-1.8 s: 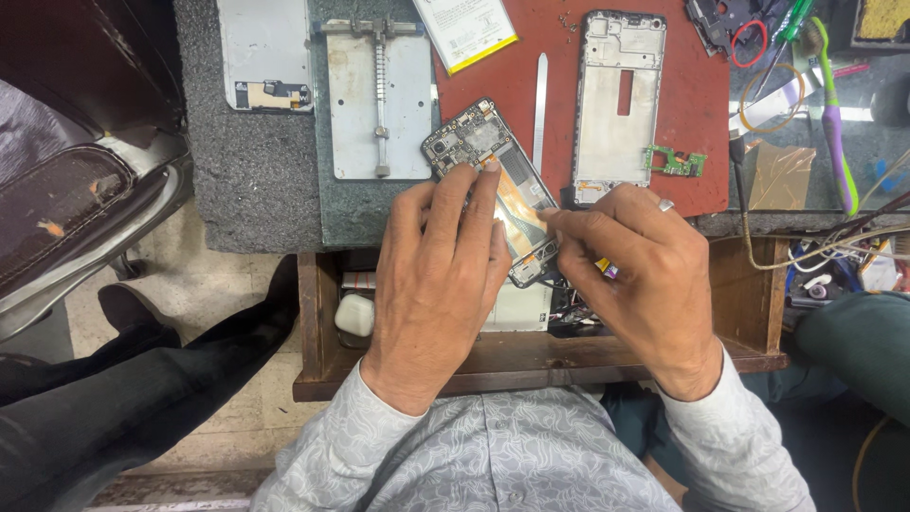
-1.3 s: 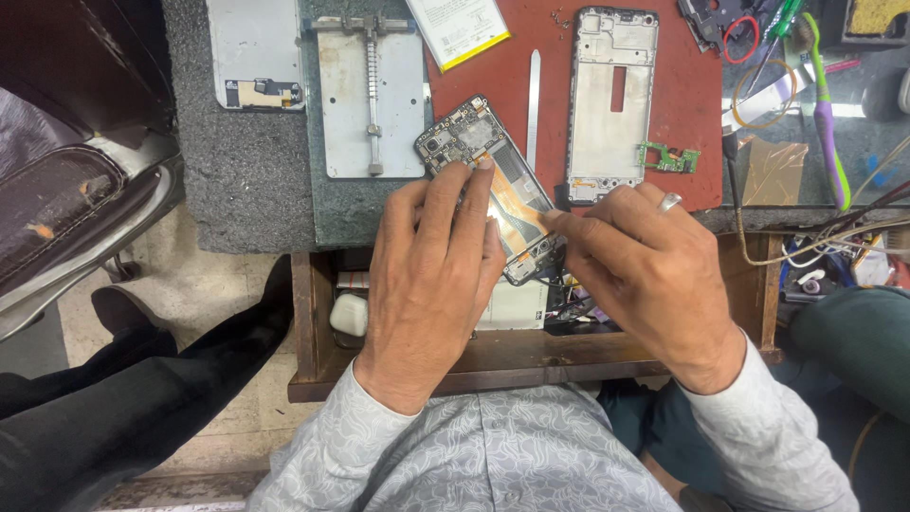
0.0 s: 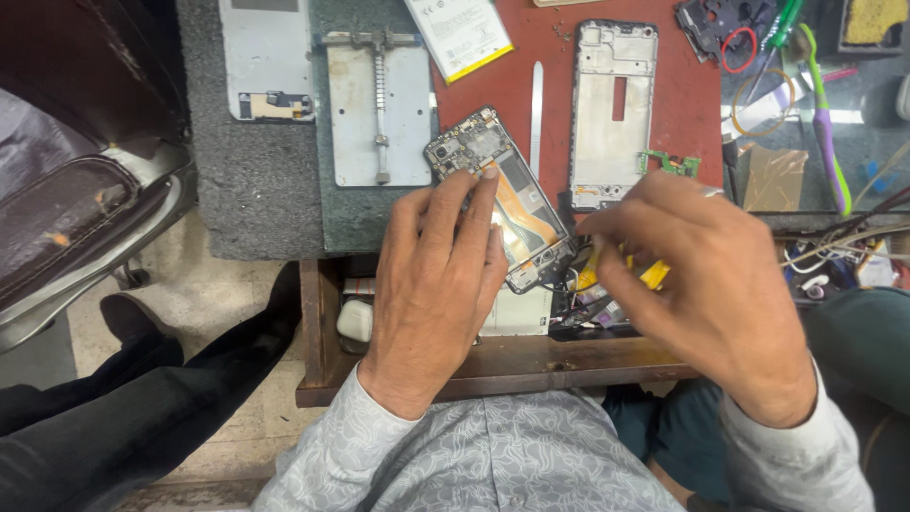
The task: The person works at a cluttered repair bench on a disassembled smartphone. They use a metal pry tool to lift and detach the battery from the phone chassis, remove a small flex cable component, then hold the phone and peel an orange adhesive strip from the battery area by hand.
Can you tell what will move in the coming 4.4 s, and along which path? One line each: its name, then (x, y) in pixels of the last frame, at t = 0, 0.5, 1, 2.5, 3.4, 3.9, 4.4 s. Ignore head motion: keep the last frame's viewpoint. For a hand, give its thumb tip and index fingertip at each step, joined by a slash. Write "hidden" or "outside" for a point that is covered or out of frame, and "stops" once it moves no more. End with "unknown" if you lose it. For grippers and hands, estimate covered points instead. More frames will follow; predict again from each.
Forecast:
opened smartphone chassis: (502, 199) (503, 200) (503, 199) (497, 177) (443, 192) stops
clear plastic film: hidden hidden hidden (508, 205) (456, 216) stops
left hand: (497, 244)/(488, 174) (503, 227)/(482, 175) (507, 229)/(484, 170) (475, 165)/(473, 160) (421, 230)/(427, 215) (411, 224)/(419, 218) (421, 225)/(424, 223)
right hand: (604, 248)/(594, 226) (556, 163)/(541, 152) (544, 150)/(532, 139) (490, 291)/(556, 170) (487, 261)/(481, 144) (488, 259)/(487, 160) (486, 262)/(485, 160)

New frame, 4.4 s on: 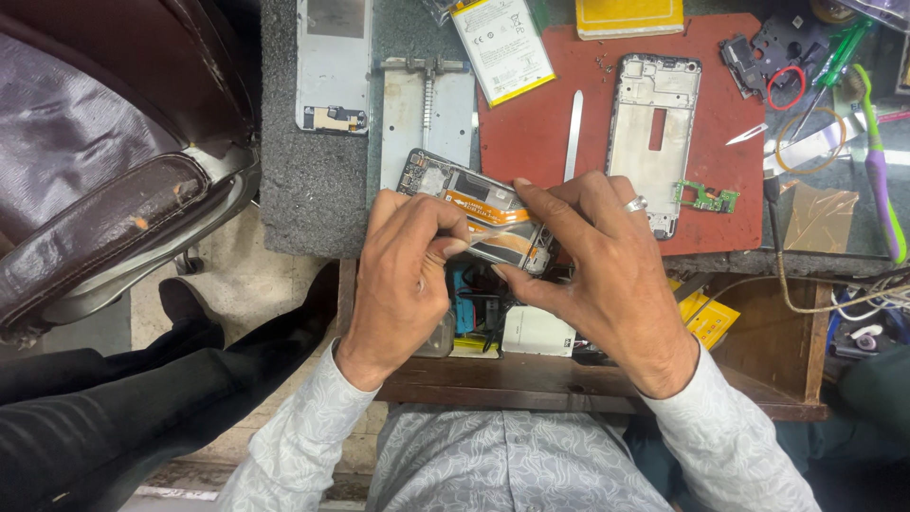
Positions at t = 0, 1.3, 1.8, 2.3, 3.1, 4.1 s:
opened smartphone chassis: (478, 210) (466, 282) (462, 291) (467, 280) (447, 293) (431, 250)
clear plastic film: (489, 232) (448, 331) (455, 392) (476, 403) (545, 444) (759, 370)
left hand: (452, 236)/(455, 234) (375, 236)/(506, 190) (354, 210)/(518, 191) (369, 193)/(532, 176) (363, 211)/(507, 201) (353, 182)/(444, 146)
right hand: (511, 276)/(517, 180) (492, 325)/(459, 309) (474, 402)/(473, 396) (515, 414)/(509, 409) (590, 396)/(594, 392) (800, 378)/(809, 347)

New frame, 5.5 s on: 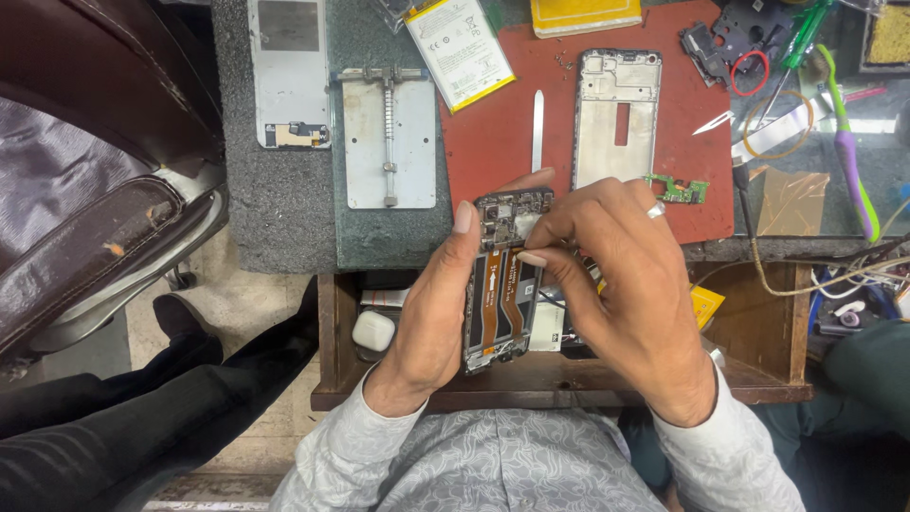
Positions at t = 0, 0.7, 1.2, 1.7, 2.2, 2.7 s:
opened smartphone chassis: (503, 279) (490, 268) (454, 249) (465, 252) (471, 251) (457, 252)
orange flex cable: (510, 293) (498, 289) (527, 317) (552, 329) (571, 341) (557, 294)
left hand: (458, 207)/(545, 181) (439, 196)/(520, 160) (382, 170)/(482, 134) (394, 175)/(494, 134) (411, 186)/(509, 146) (401, 219)/(488, 146)
right hand: (539, 253)/(546, 239) (544, 256)/(539, 236) (563, 301)/(578, 301) (517, 306)/(512, 296) (532, 323)/(531, 317) (591, 287)/(597, 275)

